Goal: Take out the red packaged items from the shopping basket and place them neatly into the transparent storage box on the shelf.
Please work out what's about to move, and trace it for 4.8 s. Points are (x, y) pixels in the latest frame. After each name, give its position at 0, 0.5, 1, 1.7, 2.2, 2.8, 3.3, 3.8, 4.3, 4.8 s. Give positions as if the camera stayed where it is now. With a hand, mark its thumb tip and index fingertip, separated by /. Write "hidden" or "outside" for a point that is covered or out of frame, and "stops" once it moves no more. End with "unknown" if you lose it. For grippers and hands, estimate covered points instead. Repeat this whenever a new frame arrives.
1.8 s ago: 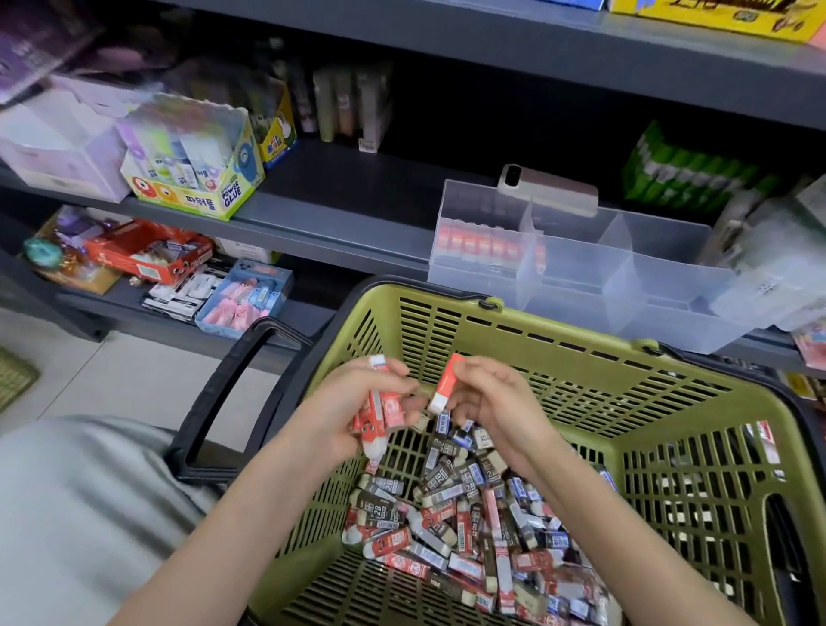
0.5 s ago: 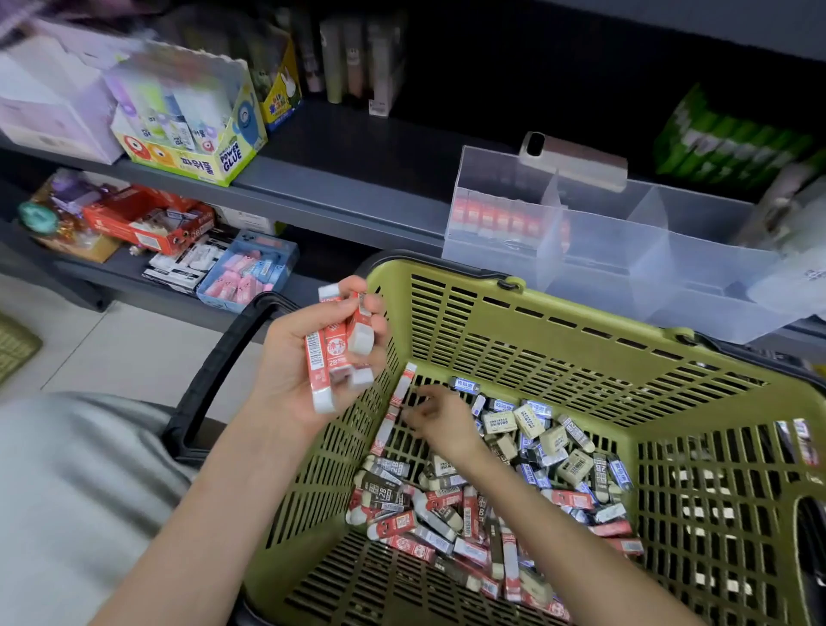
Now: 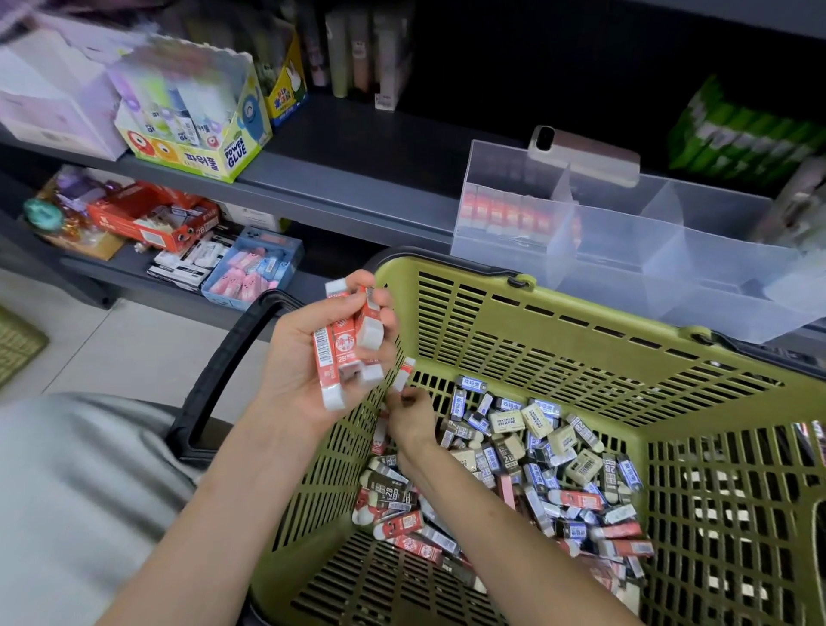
bunch of red-and-white erasers: (347, 342) (368, 356) (479, 424) (510, 233) (517, 229) (514, 232) (527, 227) (555, 218) (537, 204) (529, 203)
red-sleeved white eraser: (403, 376) (430, 356) (605, 267) (626, 199) (599, 213) (591, 215) (589, 221) stops
red-sleeved white eraser: (379, 436) (410, 419) (571, 355) (578, 140) (577, 145) (572, 147) (593, 139) (683, 153) (648, 219) (653, 233)
left hand: (382, 313)/(377, 282) (400, 312)/(395, 304) (588, 408)/(537, 404) (583, 193)/(563, 207) (582, 193)/(568, 208) (578, 197)/(565, 211) (599, 188)/(581, 203) (633, 181)/(617, 192) (591, 159)/(583, 170) (568, 151)/(576, 169)
right hand: (391, 389)/(395, 394) (417, 376)/(413, 380) (570, 304)/(563, 308) (610, 184)/(667, 212) (587, 211)/(625, 214) (621, 218)/(608, 233) (607, 205)/(588, 209) (668, 152)/(689, 134) (635, 199)/(645, 191) (649, 197)/(669, 210)

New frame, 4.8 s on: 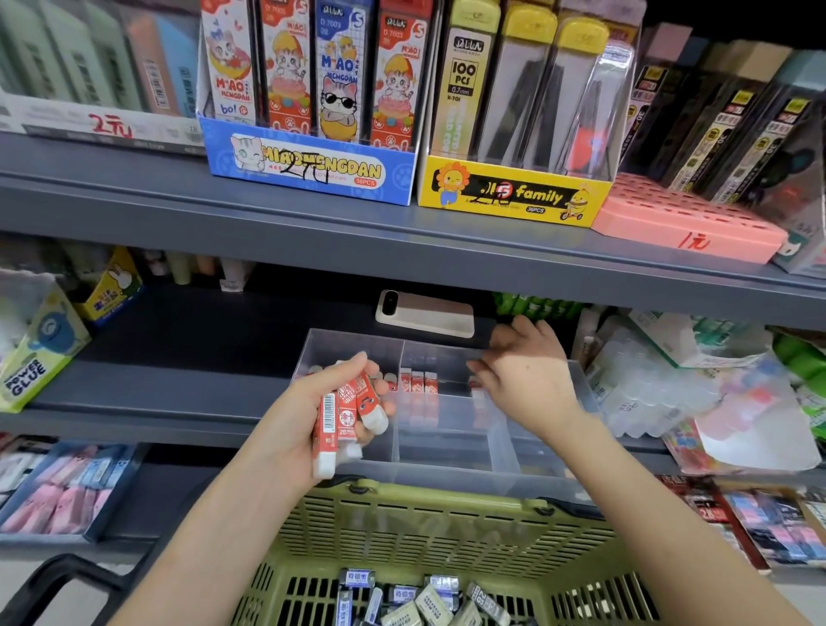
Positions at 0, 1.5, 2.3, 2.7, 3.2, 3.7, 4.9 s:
bunch of red-and-white erasers: (346, 416) (240, 416) (237, 405) (237, 411) (256, 424) (309, 420) (367, 429)
red-sleeved white eraser: hidden hidden (354, 350) (335, 377) hidden hidden hidden
red-sleeved white eraser: hidden hidden hidden hidden (288, 401) (453, 389) hidden
red-sleeved white eraser: hidden hidden hidden hidden hidden (324, 422) (478, 355)
left hand: (374, 361)/(386, 376) (244, 341)/(242, 359) (213, 333)/(224, 355) (240, 363)/(243, 372) (292, 371)/(293, 385) (339, 388)/(343, 361) (395, 386)/(389, 381)
right hand: (473, 362)/(492, 371) (314, 369)/(321, 364) (366, 342)/(360, 342) (342, 363)/(350, 367) (295, 358)/(291, 382) (446, 359)/(456, 361) (484, 340)/(486, 341)

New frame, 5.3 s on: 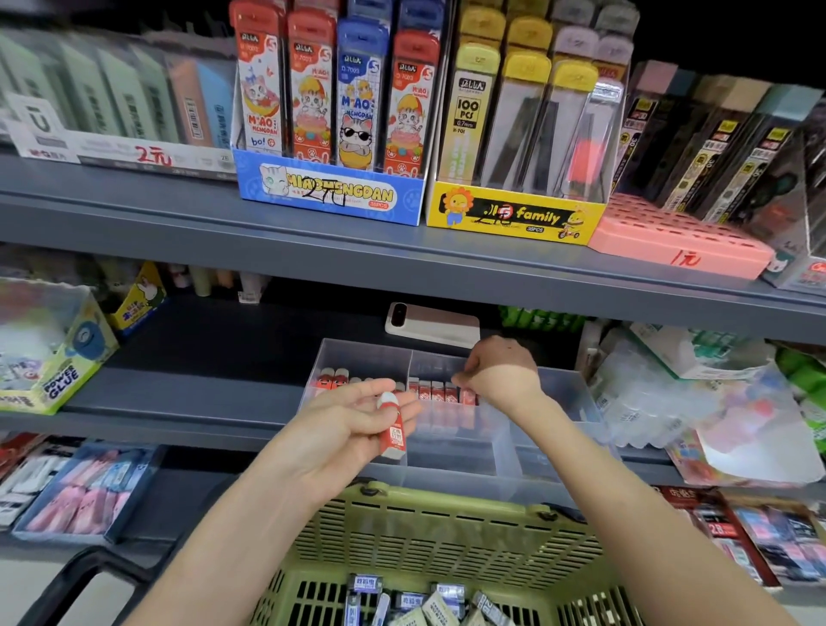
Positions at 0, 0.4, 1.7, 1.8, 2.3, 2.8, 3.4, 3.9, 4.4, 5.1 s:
red-sleeved white eraser: (391, 426) (381, 425) (357, 386) (356, 384) hidden hidden hidden hidden hidden hidden
left hand: (396, 422)/(404, 387) (391, 416)/(396, 384) (306, 415)/(308, 385) (304, 415)/(302, 384) (278, 503)/(279, 460) (287, 617)/(299, 586) outside outside outside outside
right hand: (454, 371)/(467, 373) (460, 377)/(454, 369) (367, 370)/(361, 373) (365, 365)/(361, 369) outside outside outside outside outside outside

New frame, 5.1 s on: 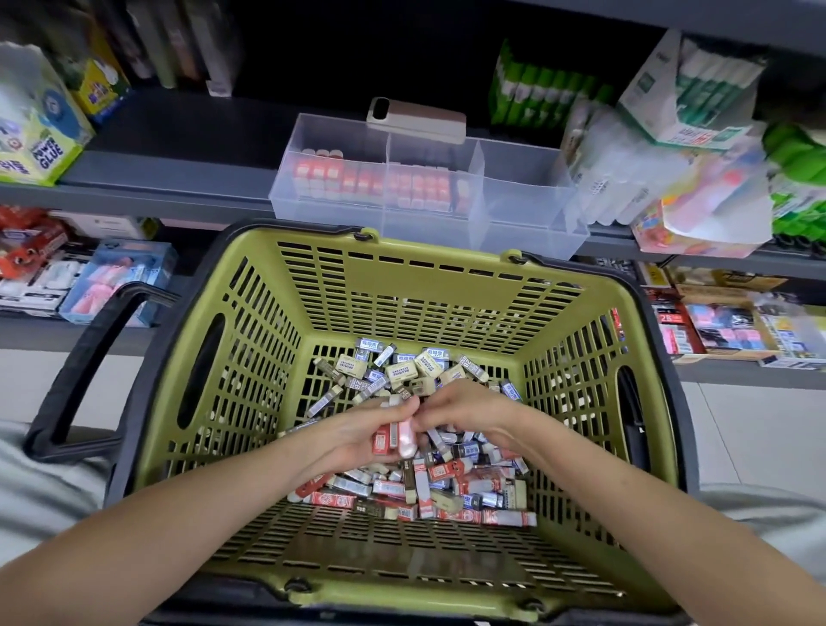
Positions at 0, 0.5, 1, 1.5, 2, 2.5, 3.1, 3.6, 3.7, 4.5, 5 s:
handful of red-and-white erasers: (391, 435) (391, 442) (393, 415) (390, 393) (398, 400) (397, 352) (334, 187) (325, 146) (324, 138) (335, 140) (330, 141)
red-sleeved white eraser: hidden hidden (434, 388) (408, 375) (419, 389) hidden hidden hidden hidden hidden hidden
red-sleeved white eraser: hidden hidden hidden hidden (502, 437) (444, 371) (480, 140) (456, 157) (458, 159) (456, 168) (454, 183)
red-sleeved white eraser: hidden hidden hidden hidden hidden hidden (368, 167) (358, 138) (358, 134) (367, 133) (359, 134)
red-sleeved white eraser: hidden hidden hidden hidden hidden hidden (342, 226) (329, 185) (329, 179) (339, 176) (336, 175)
left hand: (425, 410)/(422, 416) (422, 421)/(414, 419) (417, 374)/(422, 390) (410, 352)/(420, 373) (419, 371)/(430, 376) (440, 352)/(433, 328) (356, 136)/(358, 147) (343, 102)/(348, 105) stops
right hand: (406, 426)/(408, 428) (474, 496)/(442, 447) (421, 415)/(438, 414) (433, 393)/(419, 383) (502, 449)/(488, 430) (433, 362)/(419, 353) (481, 120)/(481, 119) (466, 158)/(460, 138) (465, 155)/(460, 137) (450, 163)/(456, 151) (445, 154)/(451, 162)

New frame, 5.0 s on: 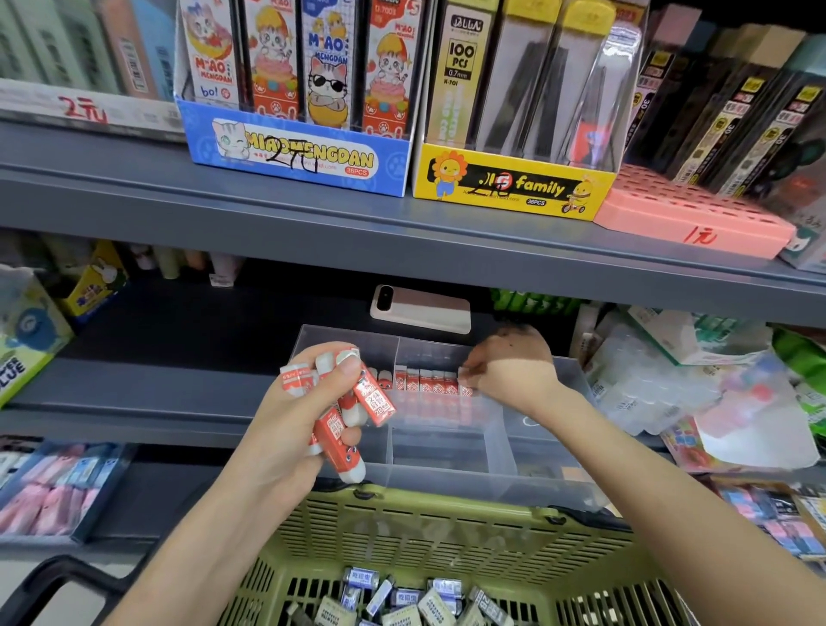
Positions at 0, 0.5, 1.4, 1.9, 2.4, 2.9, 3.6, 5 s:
handful of red-and-white erasers: (336, 407) (335, 407) (220, 389) (229, 393) (231, 395) (214, 383) (239, 400) (218, 418)
red-sleeved white eraser: (370, 394) (372, 389) (364, 351) (352, 373) (354, 376) (344, 379) (327, 385) (327, 385)
red-sleeved white eraser: (339, 450) (342, 447) (245, 422) (253, 425) (255, 425) (284, 400) (370, 379) (358, 382)
left hand: (358, 365)/(364, 357) (359, 358)/(367, 355) (227, 337)/(239, 337) (238, 342)/(248, 336) (238, 341)/(254, 340) (213, 341)/(226, 330) (265, 366)/(257, 366) (249, 391)/(243, 388)
right hand: (455, 360)/(459, 362) (392, 373)/(391, 374) (356, 353)/(342, 329) (355, 359)/(345, 353) (347, 352)/(351, 351) (291, 397)/(292, 393) (373, 367)/(368, 354) (369, 359)/(376, 360)

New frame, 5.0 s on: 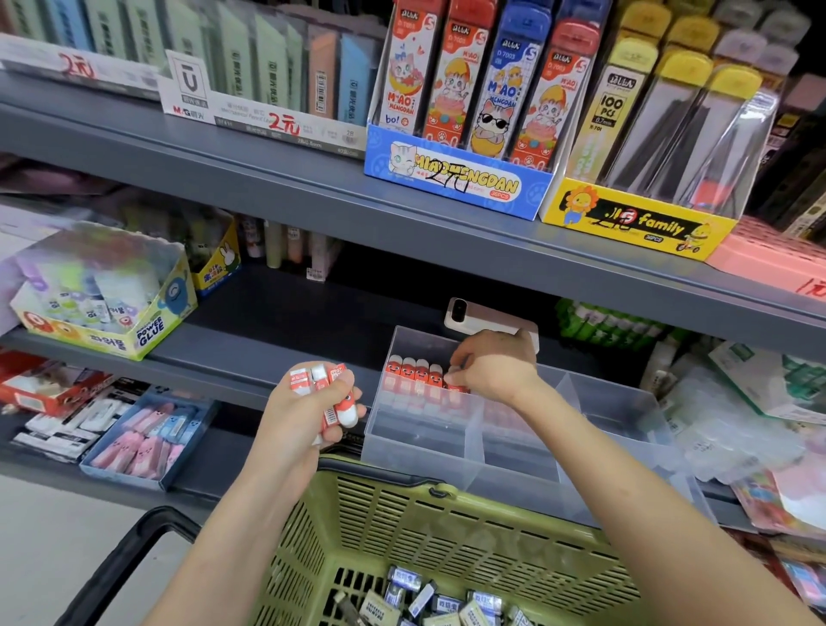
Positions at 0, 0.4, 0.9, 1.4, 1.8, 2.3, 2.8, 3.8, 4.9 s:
handful of red-and-white erasers: (324, 394) (327, 385) (350, 391) (353, 388) (345, 385) (344, 390) (345, 399) (317, 391) hidden
red-sleeved white eraser: (343, 400) (350, 387) (378, 400) (413, 388) (464, 361) (465, 386) hidden hidden hidden
red-sleeved white eraser: hidden hidden hidden hidden (356, 381) (360, 381) (374, 390) hidden hidden
left hand: (353, 374)/(345, 371) (356, 353)/(353, 357) (381, 356)/(387, 377) (391, 363)/(389, 370) (367, 350)/(372, 368) (361, 349)/(380, 369) (373, 350)/(385, 371) (329, 344)/(351, 335) (327, 341)/(347, 330)
right hand: (447, 364)/(452, 366) (452, 362)/(448, 363) (377, 379)/(375, 363) (421, 410)/(406, 382) (462, 357)/(456, 336) (466, 357)/(456, 368) (381, 366)/(371, 357) (344, 361)/(345, 374) (374, 351)/(378, 377)

